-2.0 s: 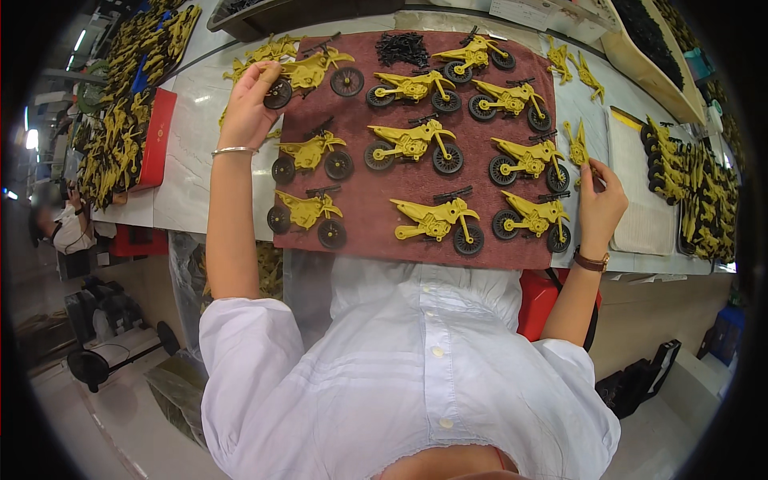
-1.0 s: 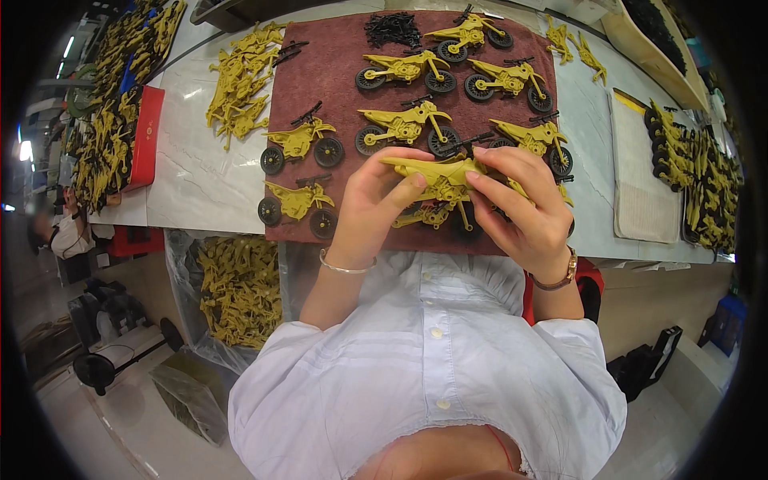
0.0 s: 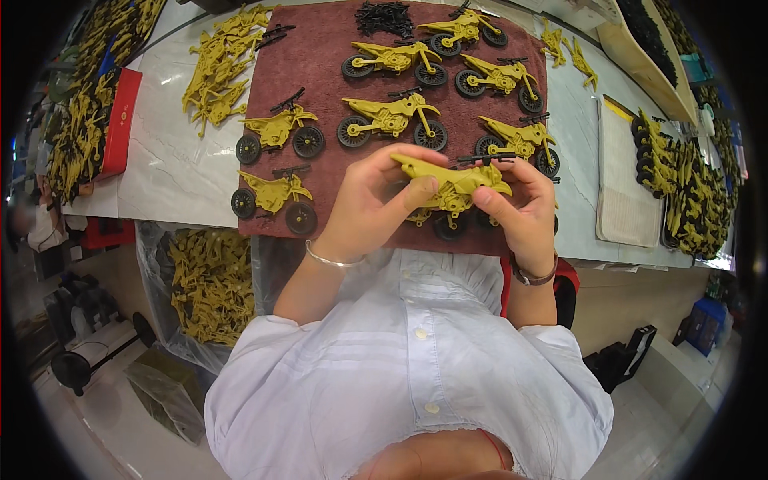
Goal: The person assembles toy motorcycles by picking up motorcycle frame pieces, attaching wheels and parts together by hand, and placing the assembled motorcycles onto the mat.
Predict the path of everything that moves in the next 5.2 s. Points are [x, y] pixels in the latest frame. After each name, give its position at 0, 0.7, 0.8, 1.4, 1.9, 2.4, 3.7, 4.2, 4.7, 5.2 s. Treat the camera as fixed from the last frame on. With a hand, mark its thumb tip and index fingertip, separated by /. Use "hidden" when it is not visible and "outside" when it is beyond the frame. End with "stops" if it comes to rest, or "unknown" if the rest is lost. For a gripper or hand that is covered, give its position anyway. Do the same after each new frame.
yellow toy motorcycle: [456, 188] [483, 184] [484, 182] [487, 187] [484, 190] [479, 187] [480, 201] [478, 200] [451, 222] [456, 200]
left hand: [436, 187]/[440, 160] [439, 192]/[441, 176] [441, 193]/[440, 175] [442, 211]/[445, 178] [436, 208]/[440, 181] [436, 205]/[437, 187] [436, 223]/[437, 202] [441, 228]/[436, 173] [456, 239]/[461, 201] [425, 214]/[421, 175]
right hand: [476, 200]/[482, 166] [468, 217]/[466, 174] [466, 214]/[465, 174] [458, 214]/[467, 176] [454, 220]/[463, 182] [452, 216]/[460, 180] [450, 227]/[462, 194] [452, 224]/[462, 191] [443, 241]/[437, 202] [468, 228]/[487, 179]

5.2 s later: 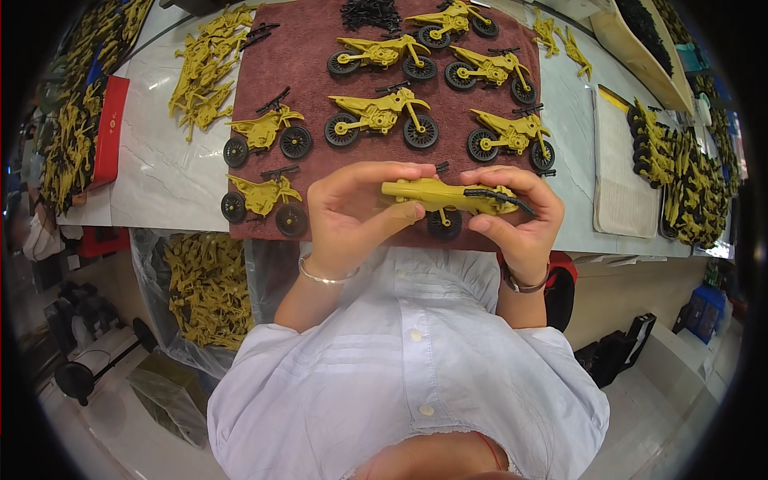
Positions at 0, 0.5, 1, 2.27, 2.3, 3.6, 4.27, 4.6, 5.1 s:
yellow toy motorcycle: [450, 197] [455, 199] [429, 189] [260, 57] [262, 61] [277, 64] stops
yellow toy motorcycle: [265, 130] [265, 130] [265, 130] [265, 130] [265, 130] [252, 114] [423, 162] [424, 169] [425, 174]
yellow motorcycle frame half: [545, 32] [545, 32] [545, 32] [554, 32] [552, 32] [562, 99] [416, 148] [417, 160] [417, 165]
left hand: [418, 212]/[412, 172] [439, 225]/[437, 185] [413, 218]/[419, 188] [274, 55]/[275, 29] [279, 59]/[282, 34] [219, 103]/[219, 103] [351, 139]/[391, 133] [356, 141]/[403, 135] [409, 174]/[410, 143]
right hand: [463, 225]/[481, 174] [464, 214]/[479, 181] [459, 225]/[485, 152] [551, 50]/[554, 42] [549, 49]/[550, 46] [570, 116]/[577, 108] [466, 168]/[460, 138] [470, 173]/[461, 146] [460, 186]/[467, 147]

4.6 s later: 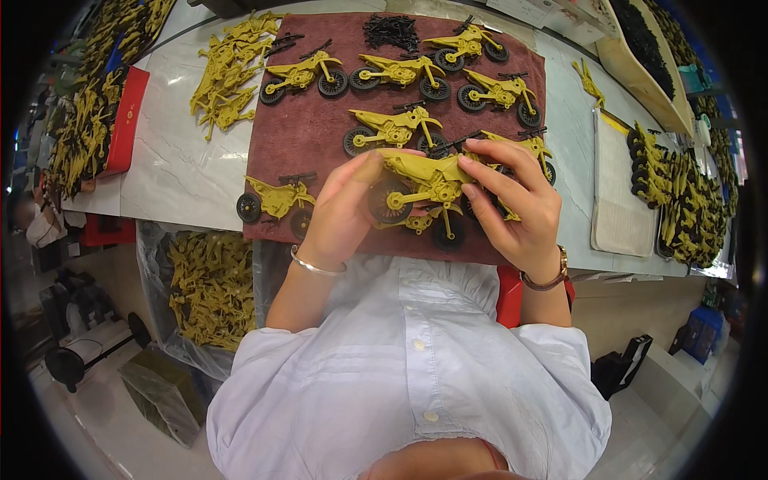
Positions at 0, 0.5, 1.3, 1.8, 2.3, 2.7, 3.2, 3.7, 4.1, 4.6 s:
yellow toy motorcycle: [434, 184] [434, 188] [473, 161] [469, 182] [468, 188] [459, 193] [452, 207] [452, 206] [457, 212] [454, 204]
left hand: [374, 153]/[416, 152] [421, 187]/[422, 159] [428, 200]/[429, 161] [434, 207]/[428, 194] [432, 208]/[430, 195] [429, 218]/[429, 192] [426, 205]/[425, 164] [422, 202]/[410, 166] [434, 229]/[439, 198] [438, 224]/[449, 187]
right hand: [476, 189]/[468, 164] [466, 201]/[475, 165] [490, 183]/[494, 149] [457, 209]/[458, 178] [453, 211]/[460, 184] [453, 216]/[454, 188] [442, 226]/[446, 197] [461, 228]/[470, 183] [460, 232]/[475, 184] [474, 228]/[496, 174]

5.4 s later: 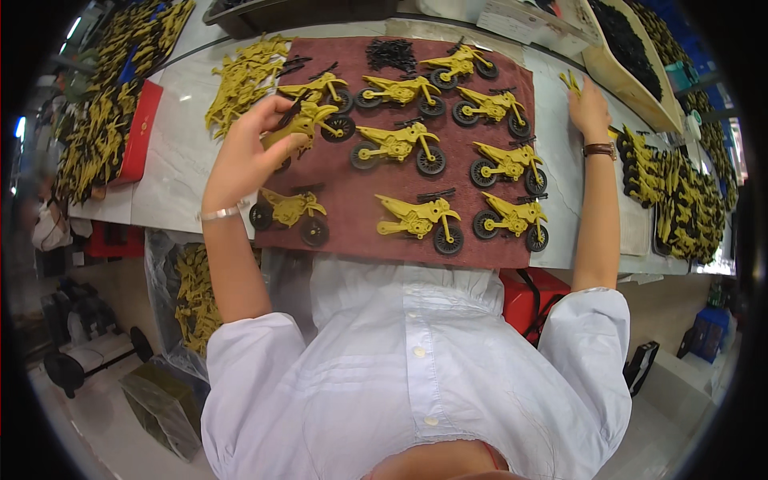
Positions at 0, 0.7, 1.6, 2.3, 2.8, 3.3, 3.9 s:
yellow toy motorcycle: [289, 210] [284, 213] [388, 193] [421, 211] [436, 215] [449, 208] [512, 229]
yellow motorcycle frame half: [572, 85] [552, 90] [439, 169] [417, 201] [432, 207] hidden hidden
left hand: [302, 134]/[295, 108] [264, 212]/[261, 194] [359, 174]/[376, 172] [402, 196]/[411, 187] [415, 216]/[419, 194] [390, 210]/[391, 173] [416, 205]/[413, 205]
right hand: [572, 94]/[585, 81] [564, 105]/[569, 95] [474, 198]/[473, 174] [456, 223]/[450, 203] [453, 226]/[481, 182] [448, 225]/[453, 191] [476, 238]/[478, 218]

